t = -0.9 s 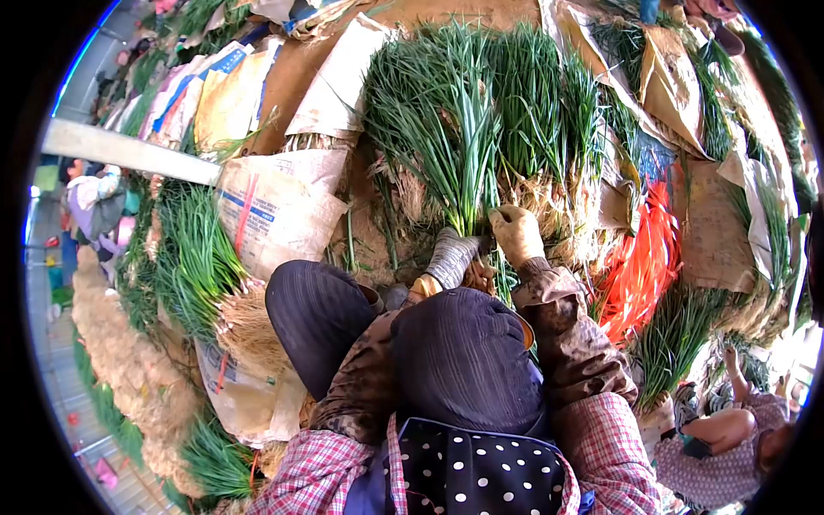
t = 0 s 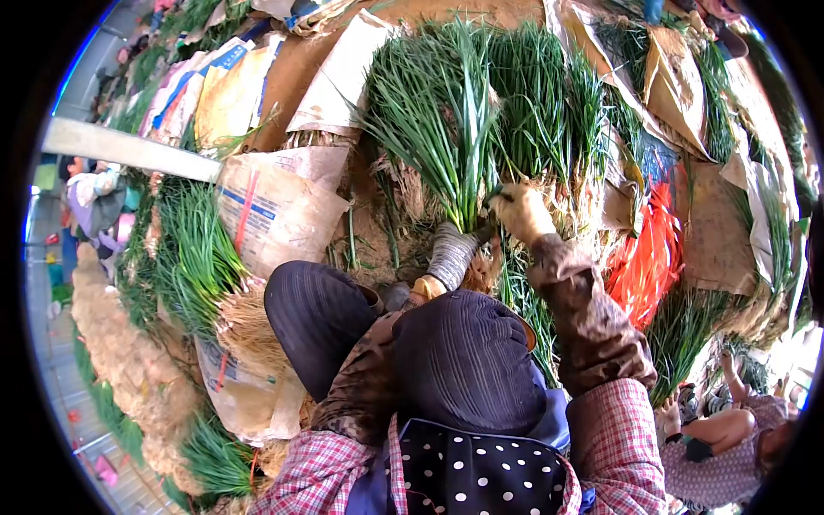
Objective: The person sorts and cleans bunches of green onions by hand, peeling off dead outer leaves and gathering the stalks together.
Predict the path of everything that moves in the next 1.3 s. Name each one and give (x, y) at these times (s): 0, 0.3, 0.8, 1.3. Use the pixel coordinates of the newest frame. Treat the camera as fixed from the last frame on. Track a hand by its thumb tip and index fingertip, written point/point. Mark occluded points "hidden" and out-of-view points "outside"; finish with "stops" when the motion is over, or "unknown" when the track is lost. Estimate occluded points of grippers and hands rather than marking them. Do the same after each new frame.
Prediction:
bunch of green onions: (457, 170) (467, 173) (447, 173) (410, 162)
left hand: (488, 231)/(471, 238) (477, 239)/(469, 244) (475, 234)/(454, 234) (452, 208)/(453, 199)
right hand: (494, 199)/(496, 197) (498, 226)/(502, 228) (545, 331)/(551, 325) (494, 290)/(508, 277)

